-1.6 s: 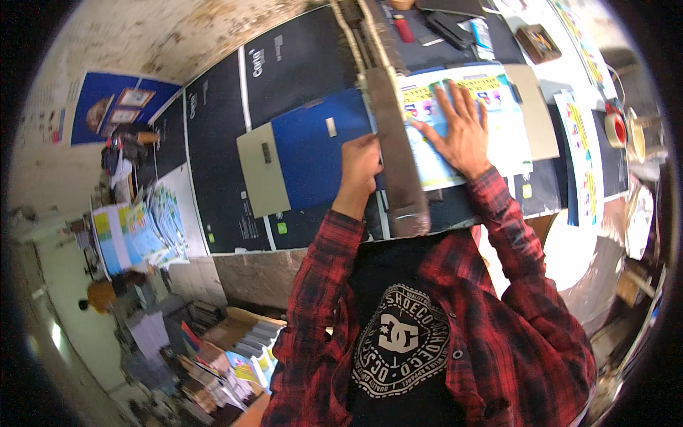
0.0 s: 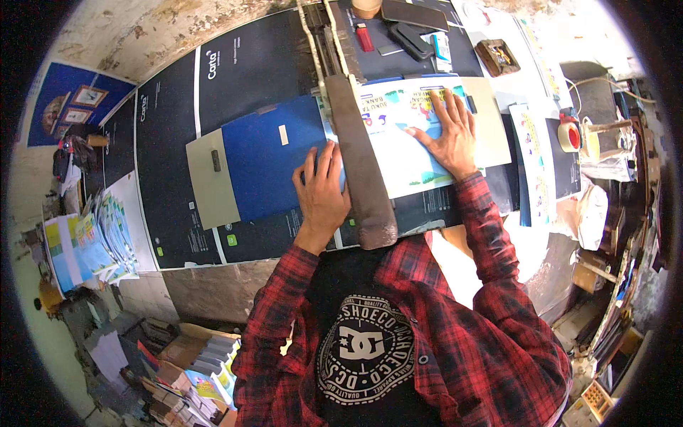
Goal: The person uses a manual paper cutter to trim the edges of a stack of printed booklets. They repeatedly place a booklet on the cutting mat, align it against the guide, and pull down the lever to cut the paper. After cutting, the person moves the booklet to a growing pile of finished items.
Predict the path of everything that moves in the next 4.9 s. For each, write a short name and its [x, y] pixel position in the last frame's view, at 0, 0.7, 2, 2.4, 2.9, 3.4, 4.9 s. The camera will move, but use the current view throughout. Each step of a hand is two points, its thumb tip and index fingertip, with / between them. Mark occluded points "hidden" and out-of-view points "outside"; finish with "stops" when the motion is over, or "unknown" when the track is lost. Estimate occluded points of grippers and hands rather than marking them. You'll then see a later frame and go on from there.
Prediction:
colorful printed booklet: [406, 137] [393, 144] [401, 133] [371, 139] [362, 144] [360, 145] [326, 153]
dark metal cutter lever: [360, 160] [360, 160] [360, 160] [360, 160] [360, 160] [356, 125] [380, 143]
left hand: [347, 179]/[336, 149] [358, 171]/[340, 144] [357, 171]/[351, 142] [336, 174]/[325, 146] [350, 170]/[336, 141] [352, 173]/[337, 145] [256, 158]/[243, 155]
right hand: [408, 132]/[433, 93] [350, 95]/[352, 26] [451, 134]/[479, 108] [427, 134]/[451, 112] [320, 138]/[329, 66] [339, 193]/[356, 131] [358, 172]/[376, 129]

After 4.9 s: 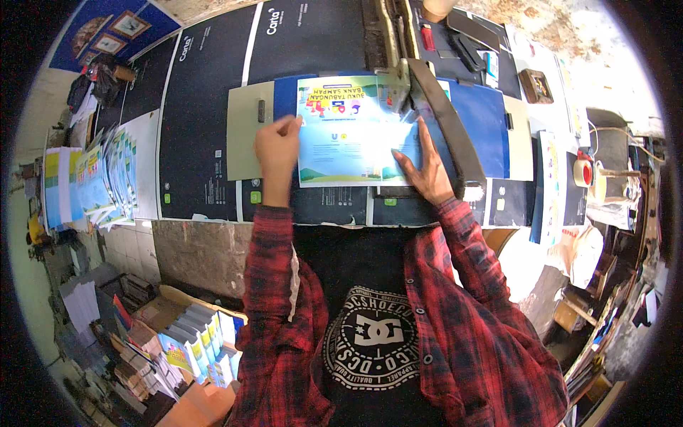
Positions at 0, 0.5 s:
left hand: [302, 119]/[287, 113] [396, 154]/[378, 121]
right hand: [398, 156]/[423, 120] [474, 100]/[471, 72]

